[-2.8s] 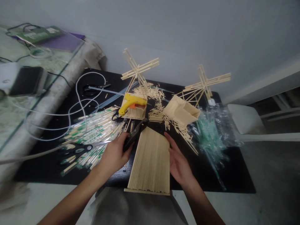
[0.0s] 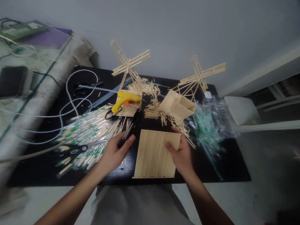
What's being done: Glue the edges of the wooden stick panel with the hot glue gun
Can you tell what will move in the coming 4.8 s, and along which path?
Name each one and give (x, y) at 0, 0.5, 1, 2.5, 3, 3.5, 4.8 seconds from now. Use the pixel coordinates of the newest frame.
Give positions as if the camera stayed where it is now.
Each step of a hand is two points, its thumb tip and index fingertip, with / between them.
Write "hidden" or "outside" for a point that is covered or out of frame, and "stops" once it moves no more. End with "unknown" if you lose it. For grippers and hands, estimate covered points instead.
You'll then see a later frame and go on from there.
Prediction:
wooden stick panel: (156, 154) (168, 144) (165, 143) (165, 141) (156, 152) (152, 152) (160, 169)
black cutting pliers: (131, 129) (133, 136) (135, 134) (134, 136) (127, 125) (124, 125) (131, 136)
left hand: (135, 135)/(131, 145) (131, 142)/(130, 137) (131, 142)/(130, 137) (132, 143)/(131, 141) (136, 130)/(134, 139) (136, 142)/(131, 139) (125, 144)/(128, 136)
right hand: (163, 140)/(171, 129) (171, 146)/(174, 149) (170, 150)/(168, 152) (170, 153)/(165, 152) (170, 168)/(167, 166) (171, 147)/(176, 136) (158, 144)/(157, 136)

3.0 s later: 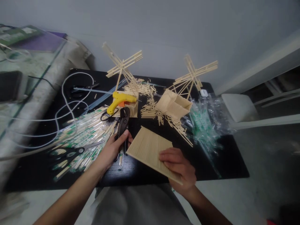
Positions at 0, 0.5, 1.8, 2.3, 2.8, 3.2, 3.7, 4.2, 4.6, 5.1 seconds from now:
wooden stick panel: (152, 152) (149, 152) (157, 169) (161, 167) (162, 165) (163, 161) (163, 153) (155, 165) (152, 165) (149, 160)
black cutting pliers: (123, 126) (120, 126) (128, 136) (130, 136) (130, 135) (131, 134) (131, 132) (125, 130) (122, 126) (118, 127)
left hand: (132, 131)/(131, 139) (133, 142)/(128, 140) (122, 145)/(125, 137) (124, 145)/(127, 133) (123, 146)/(124, 141) (125, 142)/(122, 140) (129, 137)/(121, 140) (133, 136)/(128, 144) (134, 135)/(130, 140) (131, 137)/(127, 141)
right hand: (166, 167)/(162, 165) (168, 147)/(172, 135) (154, 144)/(154, 136) (154, 143)/(152, 137) (154, 142)/(152, 137) (154, 141)/(152, 138) (155, 138)/(153, 143) (157, 142)/(161, 132) (154, 145)/(163, 133) (152, 145)/(161, 131)

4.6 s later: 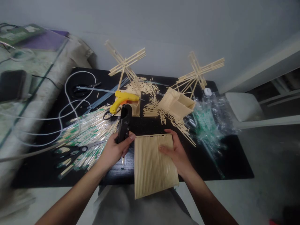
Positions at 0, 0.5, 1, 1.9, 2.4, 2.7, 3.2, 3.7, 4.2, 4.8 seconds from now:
wooden stick panel: (155, 164) (152, 159) (151, 159) (153, 158) (158, 158) (166, 165) (161, 170) (160, 177) (165, 175) (170, 167)
black cutting pliers: (124, 125) (121, 126) (120, 127) (113, 128) (116, 130) (125, 136) (124, 133) (132, 135) (133, 136) (134, 136)
left hand: (137, 134)/(132, 139) (134, 136)/(130, 140) (132, 138)/(129, 140) (129, 136)/(125, 139) (133, 138)/(128, 140) (139, 141)/(134, 146) (135, 141)/(133, 140) (129, 143)/(131, 133) (125, 147)/(126, 143) (124, 147)/(126, 144)
right hand: (157, 145)/(165, 132) (155, 144)/(164, 130) (153, 144)/(155, 141) (168, 143)/(159, 143) (157, 142)/(162, 141) unknown

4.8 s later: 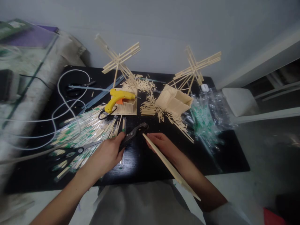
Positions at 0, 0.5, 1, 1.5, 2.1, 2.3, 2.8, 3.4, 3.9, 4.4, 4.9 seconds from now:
wooden stick panel: (168, 164) (182, 155) (182, 156) (155, 174) (155, 175) (169, 172) (181, 159) (182, 159) (167, 179) (151, 172) (151, 172)
right hand: (144, 133)/(146, 143) (141, 137)/(149, 149) (142, 137)/(148, 148) (145, 133)/(153, 144) (146, 133)/(153, 144) (145, 135)/(149, 146) (146, 141)/(150, 149) (147, 144)/(151, 150) (146, 136)/(152, 147) (149, 134)/(152, 143) (151, 135)/(154, 145)

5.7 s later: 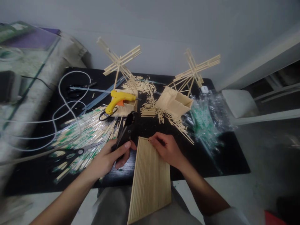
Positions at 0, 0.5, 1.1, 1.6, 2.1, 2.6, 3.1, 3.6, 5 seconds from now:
wooden stick panel: (150, 178) (156, 173) (149, 154) (149, 151) (149, 151) (152, 140) (142, 149) (151, 191) (151, 194)
black cutting pliers: (125, 134) (122, 132) (118, 130) (110, 124) (124, 130) (129, 126) (120, 132) (122, 148) (124, 146)
left hand: (132, 142)/(130, 156) (131, 135)/(135, 142) (130, 133)/(130, 130) (125, 127)/(126, 126) (129, 134)/(125, 137) (131, 132)/(127, 132) (123, 139)/(119, 135) (117, 158)/(116, 149) (111, 157)/(110, 151)
right hand: (147, 137)/(150, 147) (150, 131)/(156, 143) (158, 130)/(159, 137) (159, 130)/(158, 136) (158, 131)/(155, 135) (162, 135)/(156, 131) (151, 155)/(142, 156) (140, 164)/(133, 170) (137, 165)/(129, 173)

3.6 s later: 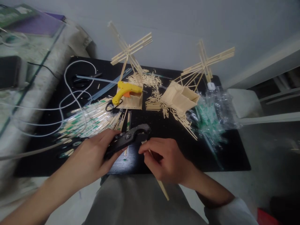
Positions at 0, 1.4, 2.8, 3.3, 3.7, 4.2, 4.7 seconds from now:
wooden stick panel: (158, 178) (157, 181) (165, 145) (169, 165) (167, 167) (164, 169) (167, 168)
black cutting pliers: (127, 138) (130, 137) (126, 117) (131, 119) (132, 133) (136, 133) (137, 134)
left hand: (123, 147)/(121, 139) (117, 146)/(115, 140) (140, 128)/(134, 129) (146, 129)/(141, 130) (124, 140)/(129, 130) (129, 143)/(132, 134) (123, 146)/(130, 139)
right hand: (146, 153)/(140, 158) (143, 154)/(136, 161) (181, 130)/(176, 127) (143, 131)/(142, 145) unknown

